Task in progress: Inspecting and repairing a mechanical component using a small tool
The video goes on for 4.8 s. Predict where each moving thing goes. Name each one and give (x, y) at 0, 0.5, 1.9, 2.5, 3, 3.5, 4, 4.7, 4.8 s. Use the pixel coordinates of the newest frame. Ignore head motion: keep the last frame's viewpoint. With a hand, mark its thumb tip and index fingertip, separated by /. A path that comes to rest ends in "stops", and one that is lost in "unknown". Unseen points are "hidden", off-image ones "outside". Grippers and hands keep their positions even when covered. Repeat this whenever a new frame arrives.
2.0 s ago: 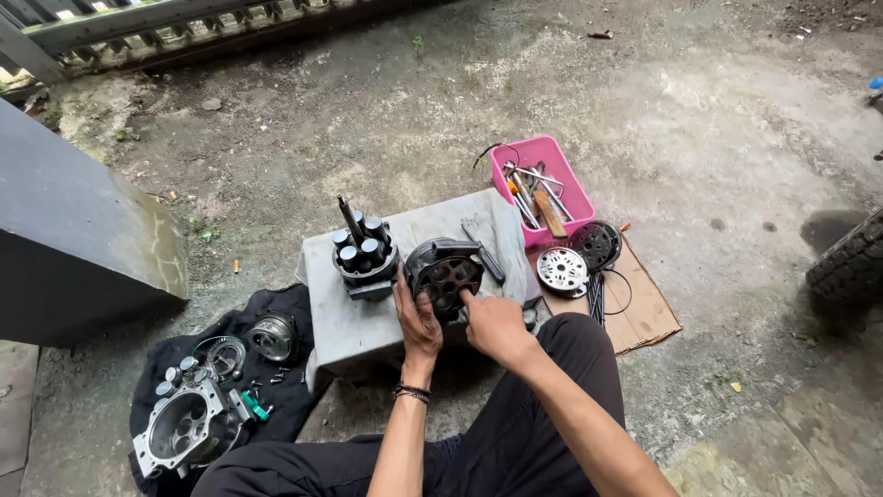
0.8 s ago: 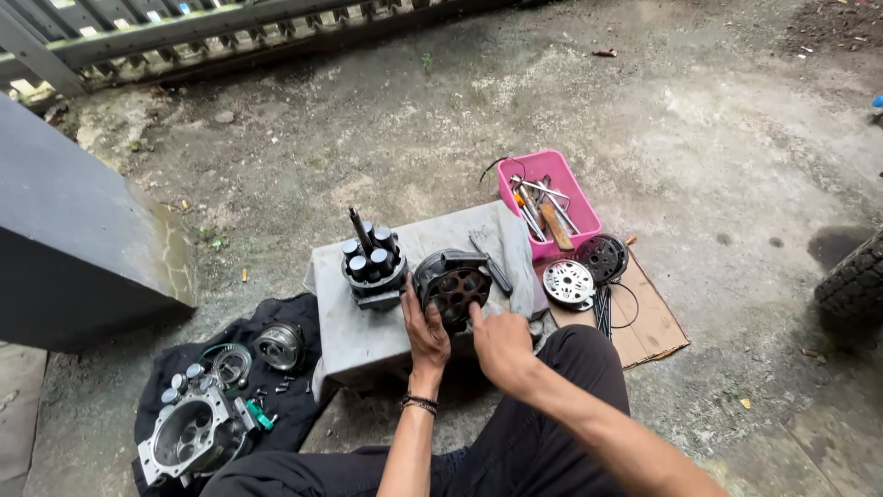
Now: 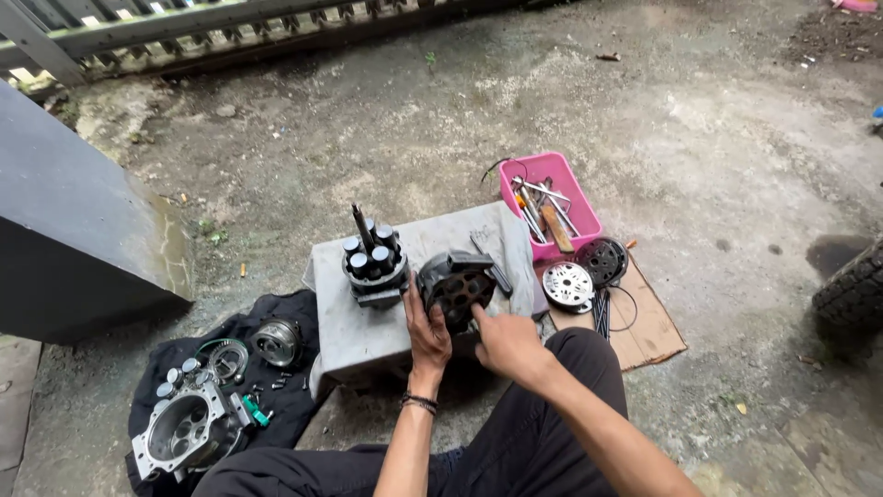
small piece of gray sandpaper: hidden (470, 327) hidden (473, 319) (481, 317) (489, 315) (499, 313) (491, 305) (491, 304)
right hand: (483, 346)/(483, 314) (458, 355)/(470, 314) (455, 322)/(463, 298) (454, 324)/(466, 307) (481, 306)/(476, 303) (494, 284)/(484, 287) (508, 293)/(506, 301) (497, 297)/(501, 308) (492, 296)/(497, 308)

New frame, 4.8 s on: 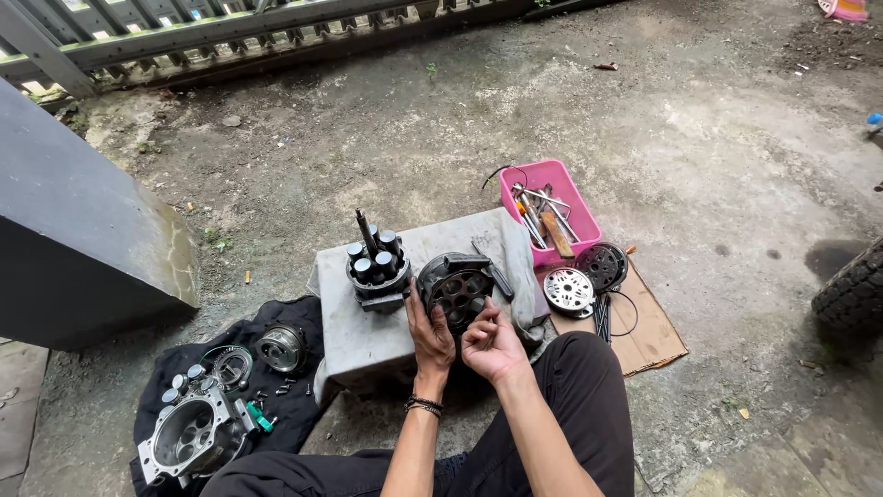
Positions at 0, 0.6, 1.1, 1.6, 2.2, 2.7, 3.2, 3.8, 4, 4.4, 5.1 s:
small piece of gray sandpaper: (491, 306) (482, 315) hidden hidden hidden hidden hidden (448, 322) hidden hidden hidden
right hand: (492, 299)/(497, 311) (476, 302)/(472, 295) (488, 323)/(482, 300) (478, 331)/(478, 298) (464, 320)/(475, 288) (477, 333)/(478, 300) (476, 327)/(482, 304) (454, 330)/(450, 322) (450, 325)/(440, 318) (458, 332)/(452, 321) (455, 340)/(460, 329)

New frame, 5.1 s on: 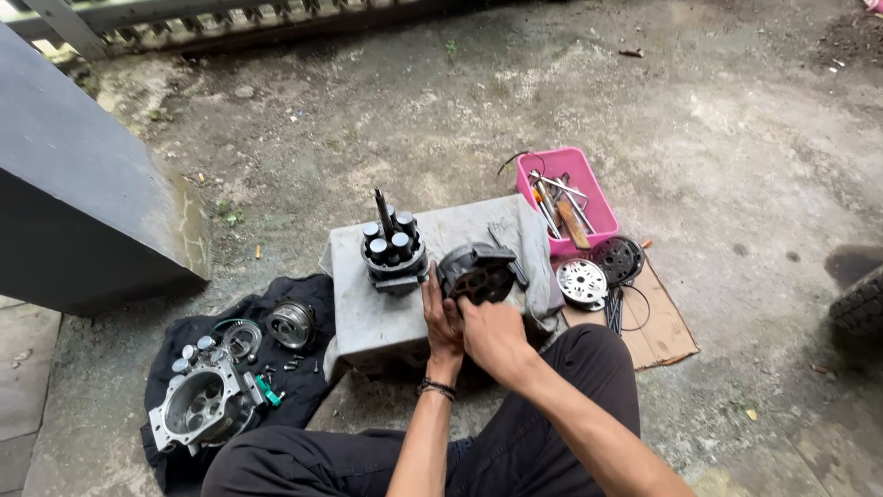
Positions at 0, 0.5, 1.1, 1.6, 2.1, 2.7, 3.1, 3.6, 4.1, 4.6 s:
right hand: (468, 324)/(473, 313) (466, 318)/(471, 306) (469, 326)/(464, 306) (472, 338)/(471, 308) (473, 336)/(470, 312) (472, 334)/(470, 314) (478, 334)/(470, 309) (472, 348)/(461, 312) (462, 335)/(465, 323) (464, 327)/(469, 313)

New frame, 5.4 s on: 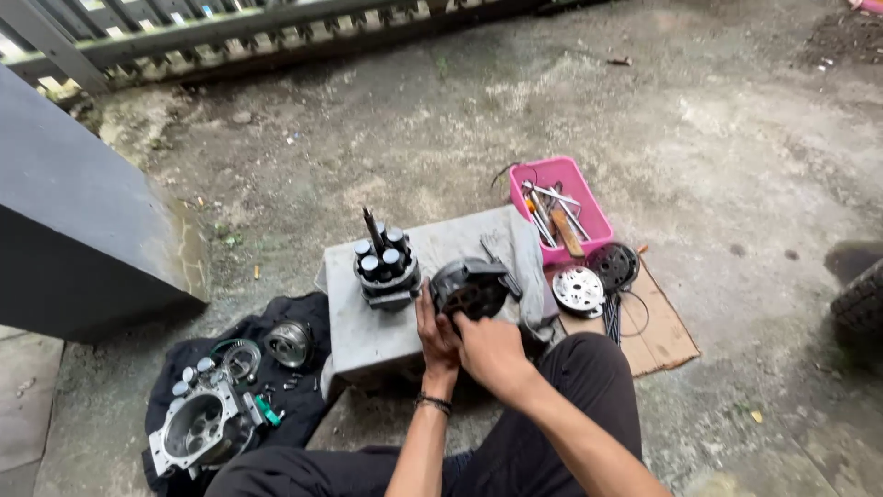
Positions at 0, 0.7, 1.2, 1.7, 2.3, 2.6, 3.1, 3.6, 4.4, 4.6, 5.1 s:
left hand: (441, 322)/(429, 277) (438, 317)/(425, 277) (441, 322)/(428, 280) (436, 321)/(426, 279) (453, 311)/(428, 279) (454, 305)/(430, 277) (450, 310)/(429, 281) (447, 319)/(431, 285) (446, 318)/(427, 276) stops
right hand: (463, 342)/(469, 327) (459, 342)/(460, 325) (478, 350)/(467, 319) (460, 330)/(470, 334) (482, 319)/(489, 325) (486, 317)/(490, 326) (489, 320)/(493, 330) (493, 329)/(496, 333) (496, 313)/(493, 324) (491, 311)/(489, 321) (486, 317)/(494, 334)

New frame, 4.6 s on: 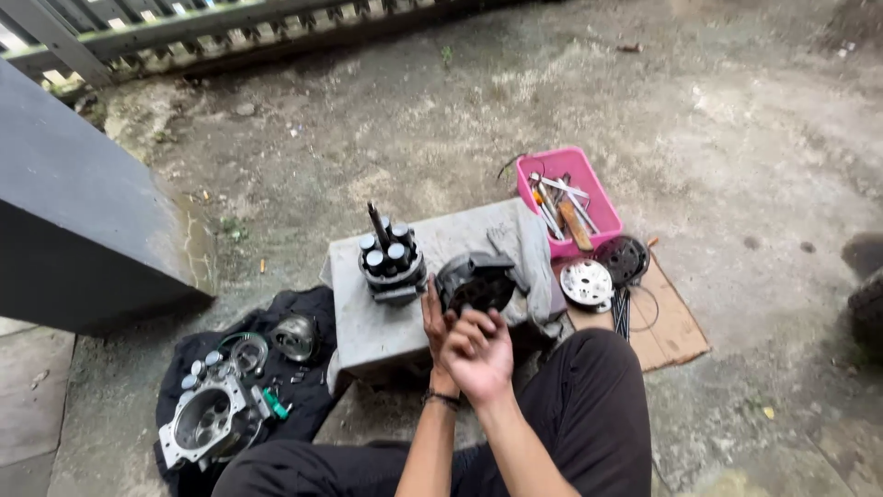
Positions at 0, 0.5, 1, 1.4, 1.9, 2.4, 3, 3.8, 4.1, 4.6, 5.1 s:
small piece of gray sandpaper: (466, 311) (468, 318) (476, 312) (496, 317) (531, 333) (467, 331) (464, 328) (459, 323) (462, 331) (519, 351) (544, 362)
left hand: (449, 313)/(429, 275) (455, 313)/(434, 281) (444, 312)/(430, 279) (442, 313)/(429, 278) (436, 310)/(427, 275) (434, 313)/(428, 274) (437, 316)/(426, 275) (439, 315)/(428, 273) (441, 315)/(429, 276) (447, 310)/(428, 276) (461, 285)/(444, 263)
right hand: (496, 312)/(493, 321) (490, 318)/(499, 335) (487, 319)/(503, 340) (513, 325)/(508, 331) (530, 330)/(521, 333) (467, 344)/(466, 323) (470, 344)/(462, 313) (478, 349)/(463, 316) (477, 359)/(464, 314) (506, 357)/(505, 332) (530, 360)/(531, 345)

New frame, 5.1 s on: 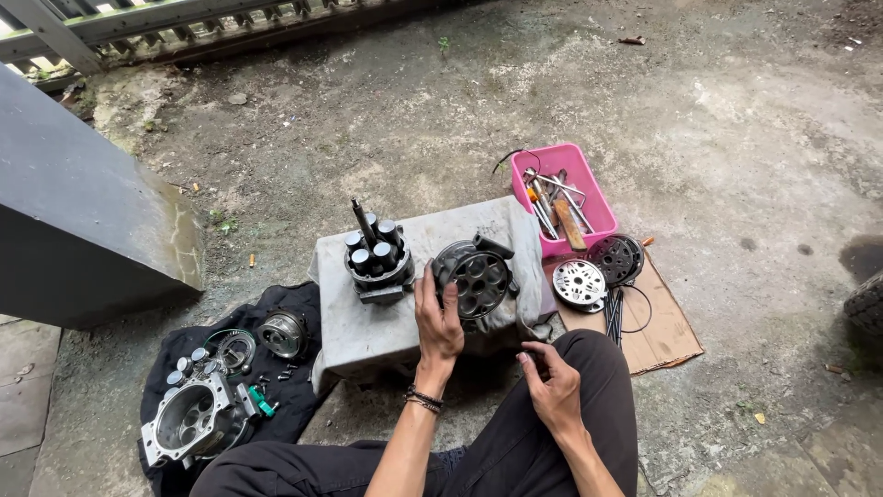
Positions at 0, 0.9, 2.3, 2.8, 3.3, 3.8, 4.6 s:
round metal cylinder block with bores: (472, 279) (469, 292) stops
small piece of gray sandpaper: (535, 362) (532, 362) (530, 362) (528, 363) (537, 326) (520, 306) (490, 323)
left hand: (450, 284)/(434, 260) (449, 284)/(430, 281) (434, 289)/(423, 286) (473, 326)/(421, 285) (450, 296)/(430, 283) (439, 292)/(427, 287) (438, 280)/(424, 290)
right hand: (521, 360)/(523, 344) (519, 357)/(520, 341) (517, 358)/(518, 342) (517, 360)/(517, 344) (522, 319)/(529, 306) (505, 296)/(508, 289) (473, 325)/(491, 285)

